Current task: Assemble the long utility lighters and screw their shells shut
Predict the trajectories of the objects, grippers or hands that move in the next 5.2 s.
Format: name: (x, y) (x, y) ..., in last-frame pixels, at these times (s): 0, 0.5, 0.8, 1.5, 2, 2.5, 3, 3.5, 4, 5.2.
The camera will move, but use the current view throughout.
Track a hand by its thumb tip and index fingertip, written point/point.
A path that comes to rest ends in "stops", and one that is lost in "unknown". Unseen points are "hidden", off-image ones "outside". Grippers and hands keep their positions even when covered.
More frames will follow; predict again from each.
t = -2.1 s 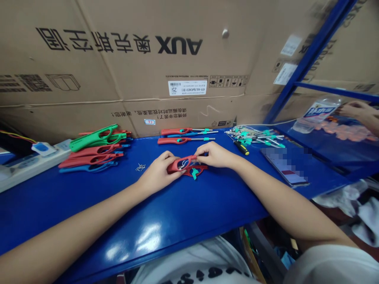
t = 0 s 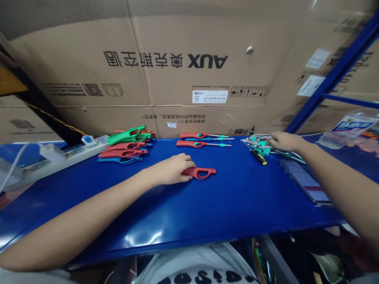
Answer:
red lighter shell half: (198, 171) (155, 154) (124, 142) (130, 144) hidden hidden hidden hidden hidden hidden
red lighter shell half: (198, 175) (156, 156) (124, 144) (130, 147) hidden hidden hidden hidden hidden hidden
red lighter shell half: (191, 144) (191, 144) (191, 144) (190, 143) (196, 169) (200, 173) (201, 175) (203, 172) (202, 168) (193, 161)
metal lighter nozzle with wires: (219, 145) (219, 145) (219, 145) (224, 143) hidden hidden hidden hidden hidden (209, 158)
green lighter trigger: hidden hidden hidden hidden (200, 169) (206, 174) (205, 174) (205, 172) (206, 170) (223, 180)
left hand: (189, 177)/(195, 171) (150, 161)/(155, 157) (118, 145)/(124, 140) (125, 146)/(135, 139) (193, 181)/(197, 168) (201, 179)/(204, 174) (203, 181)/(205, 173) (204, 177)/(203, 172) (204, 175)/(204, 169) (191, 166)/(189, 167)
right hand: (268, 139)/(270, 141) (265, 141)/(262, 139) (261, 140)/(260, 139) (204, 145)/(200, 140) (202, 174)/(202, 165) (206, 182)/(208, 170) (205, 184)/(209, 173) (210, 180)/(209, 171) (212, 169)/(212, 169) (214, 155)/(218, 162)

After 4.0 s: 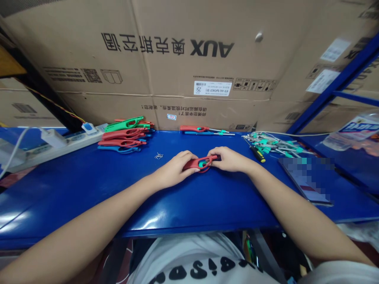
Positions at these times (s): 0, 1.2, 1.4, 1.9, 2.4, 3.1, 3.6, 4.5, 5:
red lighter shell half: (198, 163) (189, 155) (176, 138) (186, 151) (195, 166) (191, 166) (142, 127) (134, 126) (122, 130)
red lighter shell half: (200, 169) (198, 167) (198, 167) (198, 167) (199, 171) (192, 170) (142, 129) hidden hidden
metal lighter nozzle with wires: hidden (207, 153) (224, 136) (204, 152) (219, 167) (246, 136) (263, 136) hidden hidden
green lighter trigger: (202, 164) (218, 175) (218, 175) (218, 175) (216, 175) hidden hidden hidden hidden
red lighter shell half: (194, 129) (194, 129) (194, 129) (194, 129) (194, 129) (194, 129) (194, 129) (192, 129) (192, 144)
metal lighter nozzle with wires: (222, 132) (222, 132) (222, 132) (222, 132) (222, 132) (222, 132) (222, 132) (225, 133) (228, 145)
left hand: (199, 169)/(200, 163) (188, 159)/(186, 161) (187, 146)/(184, 147) (200, 156)/(197, 154) (196, 172)/(200, 164) (183, 175)/(186, 171) (143, 134)/(146, 133) (139, 130)/(137, 120) (165, 141)/(165, 130)
right hand: (208, 164)/(209, 164) (211, 150)/(215, 157) (221, 134)/(224, 143) (205, 160)/(203, 157) (216, 179)/(220, 169) (244, 141)/(246, 141) (263, 137)/(265, 139) (201, 136)/(199, 128) (198, 146)/(200, 146)

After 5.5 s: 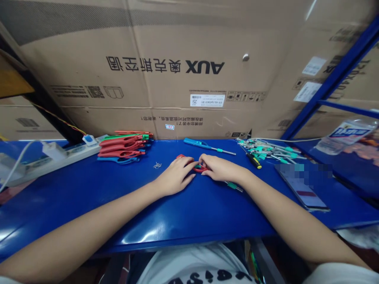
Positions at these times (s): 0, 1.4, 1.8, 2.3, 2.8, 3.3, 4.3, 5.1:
red lighter shell half: (197, 166) (196, 178) (195, 171) (188, 169) (189, 174) (187, 163) (195, 168) (163, 151)
red lighter shell half: hidden hidden (198, 179) (198, 178) (198, 178) (198, 178) (200, 177) (163, 155)
metal lighter nozzle with wires: (232, 185) hidden hidden (203, 168) (204, 166) (208, 156) (241, 137) hidden
left hand: (195, 175)/(200, 166) (199, 184)/(200, 175) (196, 176)/(196, 169) (189, 176)/(187, 173) (192, 176)/(191, 175) (189, 167)/(184, 170) (195, 181)/(198, 167) (152, 157)/(162, 153)
right hand: (203, 174)/(201, 167) (198, 189)/(202, 174) (201, 173)/(205, 172) (200, 168)/(204, 168) (201, 165)/(201, 169) (206, 154)/(207, 159) (233, 139)/(237, 141) (261, 145)/(263, 143)

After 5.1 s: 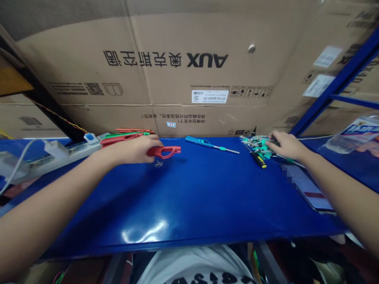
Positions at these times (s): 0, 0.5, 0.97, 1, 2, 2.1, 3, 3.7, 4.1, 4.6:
red lighter shell half: (163, 150) (137, 158) (113, 166) (114, 165) (110, 168) stops
red lighter shell half: (163, 154) (139, 161) (114, 169) (116, 168) hidden hidden hidden hidden hidden hidden
blue lighter shell half: (198, 141) (198, 142) (190, 151) (189, 153) (199, 177) (199, 177) (190, 156) (190, 169) (180, 155) (190, 158)
metal lighter nozzle with wires: (226, 149) (221, 148) (212, 150) (211, 151) hidden hidden (207, 167) (215, 167) (225, 158) (216, 164)
right hand: (267, 143)/(268, 141) (222, 151)/(217, 148) (209, 151)/(213, 152) (208, 153)/(213, 153) (205, 188)/(209, 174) (204, 188)/(209, 175) (204, 166)/(208, 169) (211, 167)/(217, 169) (221, 157)/(226, 159) (217, 164)/(218, 167)

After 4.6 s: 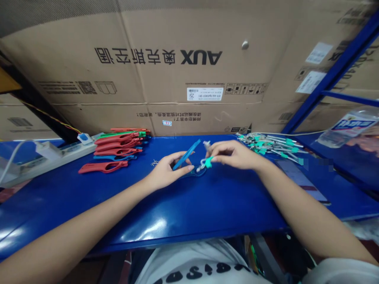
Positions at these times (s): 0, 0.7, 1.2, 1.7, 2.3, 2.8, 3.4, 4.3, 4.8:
red lighter shell half: (116, 139) (116, 139) (116, 139) (116, 139) (122, 142) (165, 144) (194, 174) (192, 168) (196, 167)
red lighter shell half: hidden hidden hidden hidden hidden (166, 147) (195, 177) (197, 179) (198, 182)
blue lighter shell half: (185, 155) (195, 169) (157, 138) (125, 129) (122, 131) (119, 132) stops
blue lighter shell half: (194, 172) (195, 173) (157, 141) (125, 131) hidden hidden hidden hidden hidden
metal lighter nozzle with wires: (211, 160) (271, 136) hidden hidden hidden hidden hidden hidden hidden
left hand: (193, 167)/(193, 154) (184, 175)/(190, 170) (144, 148)/(153, 140) (128, 130)/(123, 123) (123, 146)/(122, 145) (168, 155)/(164, 155) (191, 180)/(192, 170) (187, 173)/(190, 163) (189, 171)/(187, 175)
right hand: (212, 161)/(214, 164) (268, 138)/(266, 140) (254, 143)/(245, 142) (204, 172)/(196, 169) (205, 169)/(196, 158) (203, 166)/(197, 153) (204, 181)/(208, 178) (207, 169)/(214, 170) (229, 146)/(222, 139)

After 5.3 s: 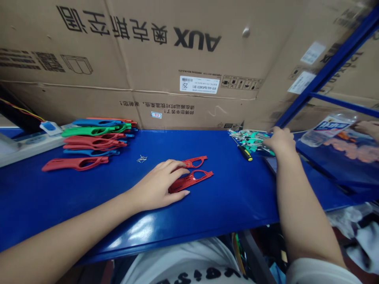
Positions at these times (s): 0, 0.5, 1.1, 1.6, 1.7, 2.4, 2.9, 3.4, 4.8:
red lighter shell half: (189, 181) (190, 177) (189, 177) (181, 178) stops
metal lighter nozzle with wires: hidden (266, 138) (260, 119) (196, 157) (194, 161) (208, 170) (200, 166) (202, 171) (200, 173)
left hand: (187, 193)/(191, 175) (183, 183)/(189, 175) (181, 184)/(186, 177) (172, 185)/(174, 175) (177, 185)/(176, 174) (179, 182)/(178, 170) (178, 178)/(178, 166) (175, 172)/(176, 172) (174, 174)/(180, 174)
right hand: (261, 139)/(265, 134) (262, 140)/(263, 140) (263, 124)/(261, 123) (203, 154)/(199, 155) (196, 161)/(195, 161) (213, 170)/(210, 168) (205, 169)/(207, 168) (203, 174)/(206, 172) (204, 173)/(204, 178)

